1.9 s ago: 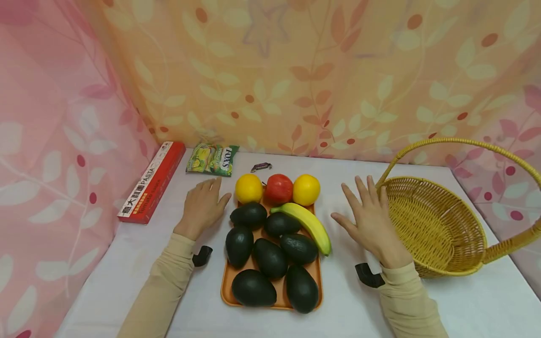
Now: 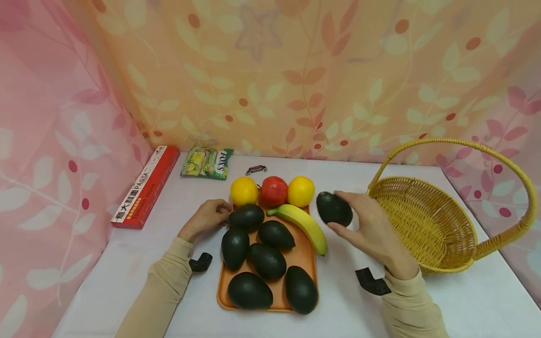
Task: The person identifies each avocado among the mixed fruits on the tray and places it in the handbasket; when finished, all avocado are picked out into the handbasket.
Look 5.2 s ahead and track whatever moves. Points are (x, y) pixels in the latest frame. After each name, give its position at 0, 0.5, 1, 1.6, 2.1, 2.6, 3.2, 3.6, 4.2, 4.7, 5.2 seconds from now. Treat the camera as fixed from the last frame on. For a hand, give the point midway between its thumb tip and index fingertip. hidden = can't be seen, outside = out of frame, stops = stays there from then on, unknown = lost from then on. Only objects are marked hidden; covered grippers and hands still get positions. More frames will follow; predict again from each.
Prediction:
dark green avocado: (334, 209) (386, 204) (382, 215) (387, 220) stops
dark green avocado: (301, 289) (301, 289) (301, 289) (301, 289) (298, 290) (296, 289) (387, 213) (420, 225) (414, 236) (414, 238) (414, 242)
right hand: (334, 211) (388, 205) (385, 217) (315, 231) (286, 288) (287, 299) (381, 214) (417, 225) (411, 237) (370, 214) (261, 277)

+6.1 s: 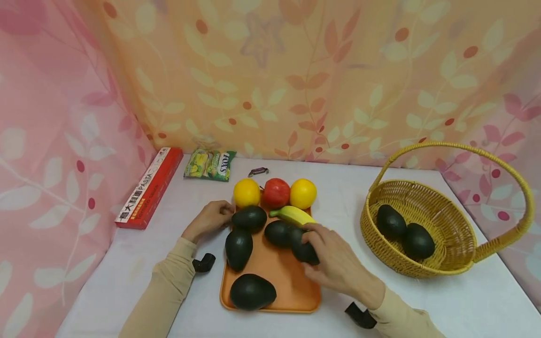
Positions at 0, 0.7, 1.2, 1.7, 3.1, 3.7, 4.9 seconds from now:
dark green avocado: (305, 247) (438, 226) (429, 233) (441, 237) stops
dark green avocado: (252, 292) (252, 292) (252, 292) (252, 292) (275, 261) (396, 213) (398, 232)
right hand: (305, 253) (443, 225) (432, 231) (368, 222) (274, 268) (396, 210) (401, 231)

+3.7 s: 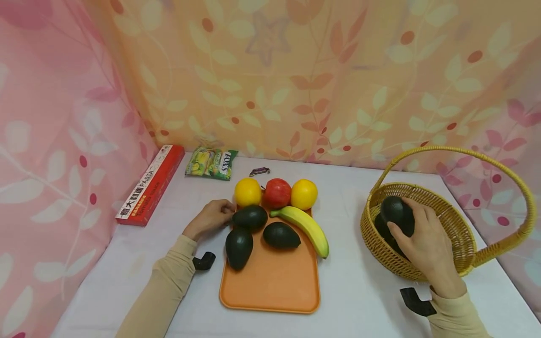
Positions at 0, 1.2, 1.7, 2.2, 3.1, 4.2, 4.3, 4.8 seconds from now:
dark green avocado: (397, 215) (399, 235) (399, 238) (400, 244) stops
dark green avocado: (281, 236) (281, 236) (281, 236) (283, 237) (279, 249) (389, 208) (388, 208) (381, 217)
right hand: (397, 213) (402, 234) (384, 213) (287, 230) (273, 250) (392, 207) (389, 207) (386, 217)

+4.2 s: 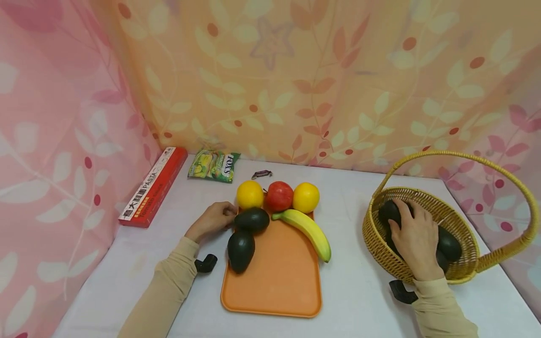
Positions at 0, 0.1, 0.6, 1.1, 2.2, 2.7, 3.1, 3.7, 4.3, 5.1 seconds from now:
dark green avocado: (391, 212) (390, 212) (383, 220) stops
dark green avocado: (241, 251) (241, 251) (241, 251) (241, 251) (239, 253) (247, 260) (310, 223) (416, 227) stops
right hand: (394, 211) (391, 211) (389, 221) (385, 217) (234, 255) (247, 259) (312, 227) (421, 230) (422, 233) (382, 216)

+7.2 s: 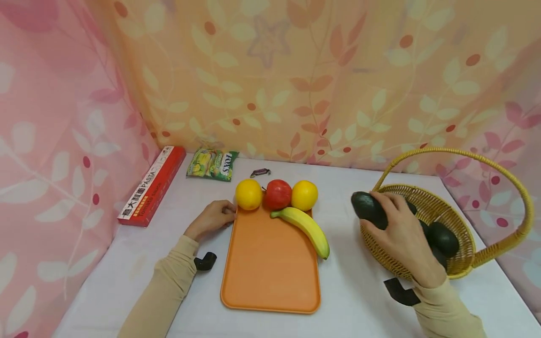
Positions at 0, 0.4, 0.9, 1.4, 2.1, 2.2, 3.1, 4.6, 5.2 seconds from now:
dark green avocado: (369, 209) (401, 228) (394, 224) (394, 223) (394, 224) (394, 225) (403, 223) (402, 227) (398, 230)
right hand: (366, 209) (406, 228) (399, 224) (406, 224) (398, 219) (397, 220) (413, 217) (406, 223) (399, 231)

